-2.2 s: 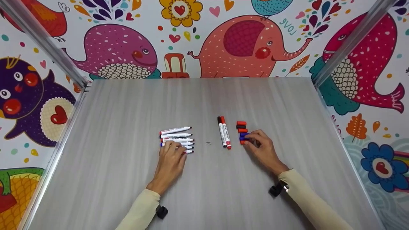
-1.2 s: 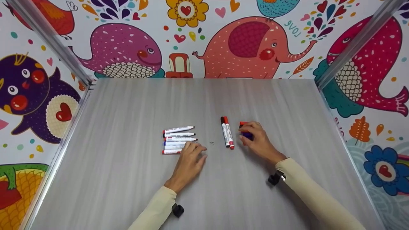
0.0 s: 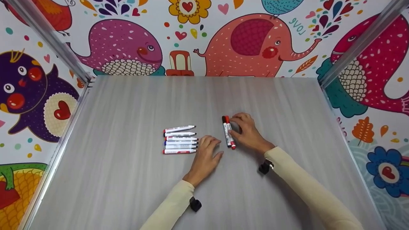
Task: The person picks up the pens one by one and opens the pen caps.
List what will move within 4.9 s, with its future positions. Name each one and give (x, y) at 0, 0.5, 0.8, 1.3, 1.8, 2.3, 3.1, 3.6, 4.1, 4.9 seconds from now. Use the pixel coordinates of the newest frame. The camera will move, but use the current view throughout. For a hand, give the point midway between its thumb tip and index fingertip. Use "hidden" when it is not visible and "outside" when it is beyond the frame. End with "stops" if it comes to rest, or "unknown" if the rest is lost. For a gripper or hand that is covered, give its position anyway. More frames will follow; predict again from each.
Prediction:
white marker with black tip: (226, 134) (226, 134) (226, 134) (226, 134) (226, 134) (226, 134) (230, 143) (228, 146) (219, 153) (215, 152)
black marker cap: (224, 119) (224, 119) (224, 119) (224, 119) (223, 119) (223, 119) (225, 125) (227, 128) (227, 136) (231, 147)
left hand: (222, 150) (225, 148) (227, 146) (228, 145) (228, 145) (227, 143) (232, 150) (232, 152) (225, 153) (223, 156)
right hand: (229, 129) (226, 126) (226, 124) (224, 123) (223, 124) (222, 122) (223, 128) (224, 132) (223, 138) (225, 151)

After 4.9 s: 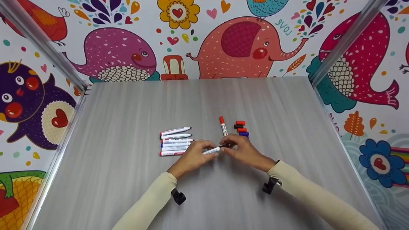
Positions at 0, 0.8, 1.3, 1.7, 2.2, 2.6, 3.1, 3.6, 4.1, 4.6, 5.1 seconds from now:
white marker with black tip: (210, 151) (213, 153) (215, 155) (215, 155) (216, 156) (216, 156) (218, 157) (200, 155) (194, 157) (187, 159) (185, 160)
black marker cap: (225, 146) (227, 150) hidden hidden hidden hidden hidden (244, 144) (249, 141) (247, 143) (248, 145)
left hand: (218, 155) (220, 157) (219, 159) (220, 158) (220, 160) (220, 160) (222, 161) (205, 158) (197, 160) (190, 162) (189, 164)
right hand: (220, 150) (220, 158) (220, 159) (219, 159) (219, 160) (221, 161) (222, 161) (240, 150) (244, 146) (244, 148) (245, 149)

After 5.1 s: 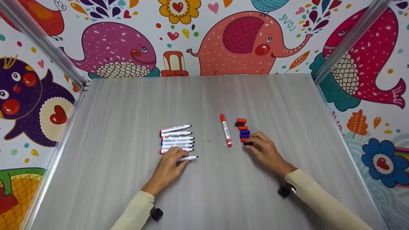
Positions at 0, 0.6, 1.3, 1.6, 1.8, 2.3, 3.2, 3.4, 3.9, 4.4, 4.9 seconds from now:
left hand: (189, 162) (188, 162) (188, 161) (187, 161) (187, 160) (187, 160) (186, 158) (186, 158) (186, 158) (191, 157) (202, 154)
right hand: (245, 148) (246, 147) (245, 148) (245, 147) (245, 147) (244, 146) (244, 146) (244, 147) (244, 147) (244, 144) (241, 139)

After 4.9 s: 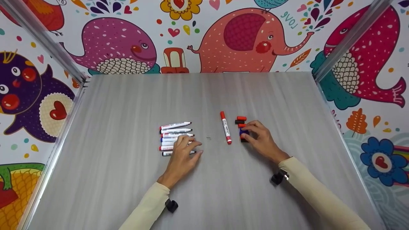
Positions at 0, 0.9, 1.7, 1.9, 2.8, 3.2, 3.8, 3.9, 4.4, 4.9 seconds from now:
white marker with red tip: (226, 129) (226, 129) (226, 129) (226, 129) (226, 129) (226, 130) (227, 130) (227, 131) (230, 136) (227, 142)
left hand: (202, 151) (219, 149) (224, 143) (225, 142) (228, 139) (228, 140) (229, 140) (229, 141) (231, 144) (230, 148)
right hand: (241, 136) (232, 128) (227, 124) (227, 122) (224, 120) (223, 120) (222, 119) (222, 119) (223, 123) (221, 126)

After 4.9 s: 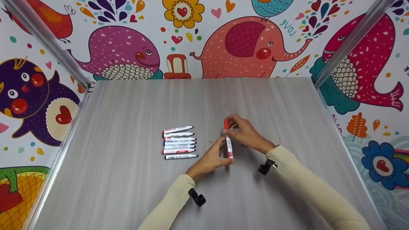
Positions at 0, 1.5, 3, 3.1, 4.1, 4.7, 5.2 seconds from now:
white marker with red tip: (229, 145) (217, 146) (220, 147) (220, 147) (205, 146) (195, 150) (191, 156)
red marker cap: (226, 125) (234, 140) (231, 146) (230, 146) (247, 136) (247, 140) (249, 147)
left hand: (231, 151) (223, 150) (225, 150) (225, 150) (209, 150) (198, 154) (193, 159)
right hand: (223, 129) (224, 147) (224, 150) (223, 151) (244, 140) (246, 145) (246, 151)

